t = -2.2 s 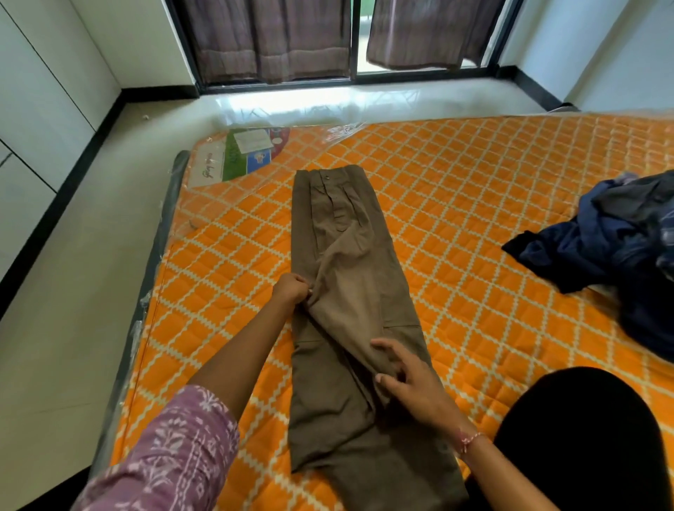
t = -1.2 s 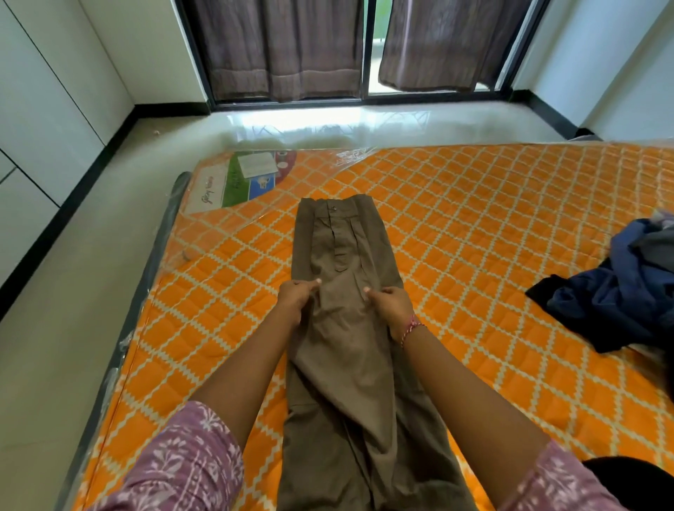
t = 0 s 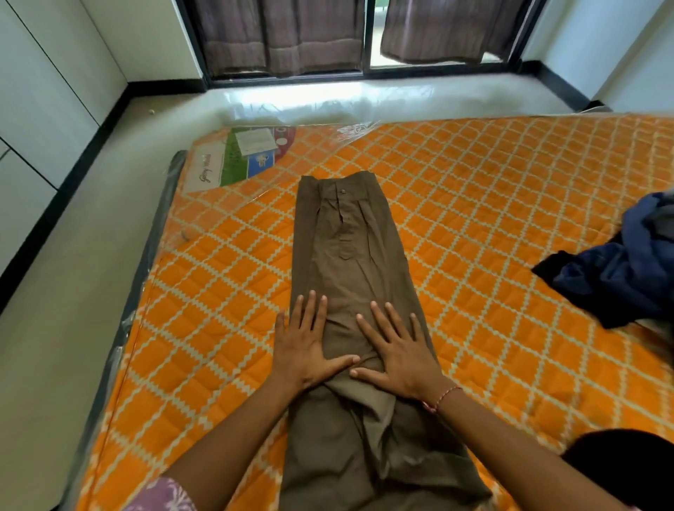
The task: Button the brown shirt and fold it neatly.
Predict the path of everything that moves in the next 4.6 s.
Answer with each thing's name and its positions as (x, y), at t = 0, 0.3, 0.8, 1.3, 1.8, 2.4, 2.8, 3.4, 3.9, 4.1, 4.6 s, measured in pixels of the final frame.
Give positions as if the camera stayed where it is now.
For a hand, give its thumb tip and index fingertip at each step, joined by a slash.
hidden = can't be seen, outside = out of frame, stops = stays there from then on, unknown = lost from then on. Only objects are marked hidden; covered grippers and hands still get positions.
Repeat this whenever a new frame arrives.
brown button-up shirt: (356, 327) (359, 349) (365, 376) (364, 382) (361, 352) (360, 317) (354, 290) (357, 283) (355, 278) (354, 280) (358, 310)
left hand: (356, 351)/(321, 292) (344, 344)/(330, 309) (360, 406)/(324, 355) (341, 382)/(328, 379) (353, 337)/(315, 295) (371, 330)/(332, 284) (359, 308)/(333, 285) (367, 288)/(339, 271) (331, 210)/(284, 196) (327, 197)/(305, 199) (304, 234)/(314, 223)
right hand: (349, 369)/(359, 314) (352, 416)/(355, 342) (388, 480)/(376, 442) (371, 476)/(382, 493) (373, 295)/(370, 299) (385, 240)/(388, 230) (363, 205)/(371, 210) (357, 190)/(377, 184) (364, 198)/(377, 198) (366, 201)/(368, 199) (398, 233)/(387, 217)

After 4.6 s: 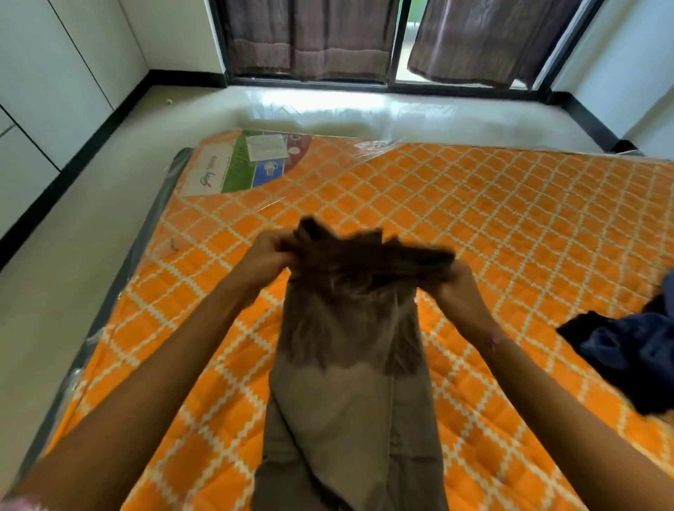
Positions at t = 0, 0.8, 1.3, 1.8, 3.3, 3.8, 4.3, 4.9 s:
brown button-up shirt: (355, 363) (356, 425) (357, 429) (354, 431) (366, 497) (365, 384) (367, 383) (371, 388)
left hand: (303, 265)/(316, 254) (341, 393)/(341, 360) (329, 368)/(337, 350) (334, 338)/(328, 333) (317, 504)/(319, 464) (307, 362)/(313, 383) (302, 342)/(288, 332) (364, 330)/(365, 286)
right hand: (411, 276)/(402, 258) (402, 378)/(391, 334) (398, 366)/(393, 336) (369, 372)/(365, 374) (396, 481)/(378, 445) (423, 366)/(415, 376) (436, 347)/(448, 332) (417, 308)/(410, 310)

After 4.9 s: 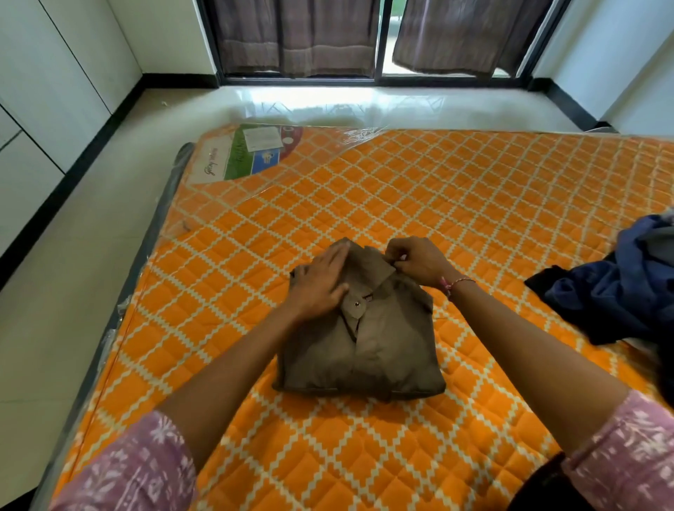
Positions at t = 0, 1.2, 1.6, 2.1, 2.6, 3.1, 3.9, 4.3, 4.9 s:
brown button-up shirt: (363, 332) (349, 339) (361, 342) (361, 343) (354, 338) (345, 340) (339, 329) (375, 328) (379, 330)
left hand: (355, 283)/(355, 248) (395, 261)/(367, 257) (424, 272)/(417, 261) (433, 282)/(414, 288) (433, 304)/(426, 303) (428, 293)/(423, 294) (295, 272)/(296, 263) (295, 295)/(295, 289) (300, 293)/(299, 291)
right hand: (399, 263)/(392, 264) (367, 302)/(365, 301) (404, 302)/(422, 305) (419, 309)/(426, 341) (413, 315)/(428, 347) (416, 316)/(434, 345) (384, 302)/(406, 276) (280, 328)/(301, 334) (291, 324)/(295, 327)

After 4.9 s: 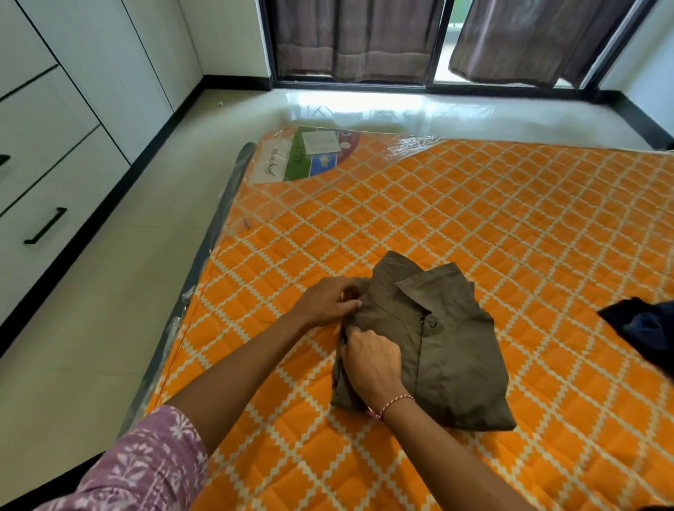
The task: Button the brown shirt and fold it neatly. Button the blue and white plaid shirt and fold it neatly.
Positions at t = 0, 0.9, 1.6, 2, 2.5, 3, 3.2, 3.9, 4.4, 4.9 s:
brown button-up shirt: (424, 346) (407, 341) (398, 329) (320, 193) (306, 162) (302, 158) stops
left hand: (357, 300)/(355, 298) (368, 308)/(348, 313) (362, 324)/(348, 294) (286, 180)/(277, 167) (261, 177)/(257, 175) (316, 164)/(304, 139) (390, 176)/(379, 133) outside outside outside
right hand: (349, 331)/(350, 335) (443, 300)/(477, 276) (434, 323)/(431, 313) (350, 188)/(351, 183) (337, 172)/(348, 166) (388, 185)/(392, 166) (451, 213)/(460, 176) outside outside outside

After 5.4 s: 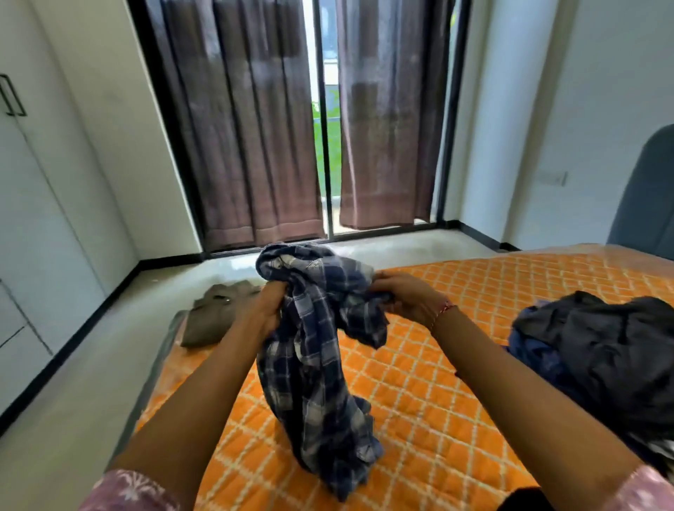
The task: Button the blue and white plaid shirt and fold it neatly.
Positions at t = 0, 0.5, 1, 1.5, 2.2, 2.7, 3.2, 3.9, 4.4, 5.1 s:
blue and white plaid shirt: (314, 358) (293, 386) (265, 380) (252, 348) (257, 324) (261, 363) (301, 408) (308, 487) outside outside
left hand: (303, 272)/(313, 283) (319, 254)/(304, 231) (247, 218)/(260, 209) (217, 213)/(216, 227) (243, 228)/(245, 240) (219, 246)/(214, 257) (304, 347)/(293, 325) outside/(287, 489) (289, 463)/(296, 460) (296, 463)/(302, 471)
right hand: (366, 292)/(362, 283) (307, 211)/(305, 207) (276, 254)/(278, 254) (290, 212)/(296, 219) (358, 139)/(350, 150) (340, 214)/(341, 217) (305, 341)/(312, 314) outside/(335, 480) (306, 454)/(315, 452) (330, 440)/(332, 441)

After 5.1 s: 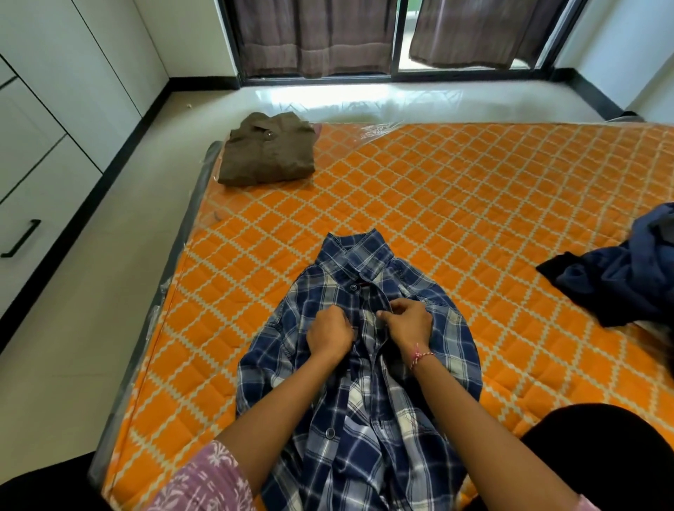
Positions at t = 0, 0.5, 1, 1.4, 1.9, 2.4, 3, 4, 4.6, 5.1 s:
blue and white plaid shirt: (361, 379) (361, 382) (359, 384) (360, 384) (359, 382) (359, 385) (356, 390) (357, 403) stops
left hand: (341, 324)/(346, 332) (356, 307)/(355, 314) (355, 311)/(356, 318) (353, 305)/(356, 309) (353, 294)/(352, 309) (343, 343)/(345, 347) (349, 363)/(346, 373) (355, 343)/(354, 354) (360, 323)/(358, 340) (357, 325)/(361, 335)
right hand: (380, 311)/(382, 313) (367, 306)/(379, 319) (365, 312)/(364, 317) (365, 308)/(361, 313) (367, 301)/(365, 305) (373, 316)/(368, 316) (377, 356)/(373, 358) (371, 353)/(365, 359) (364, 329)/(365, 340) (367, 328)/(371, 336)

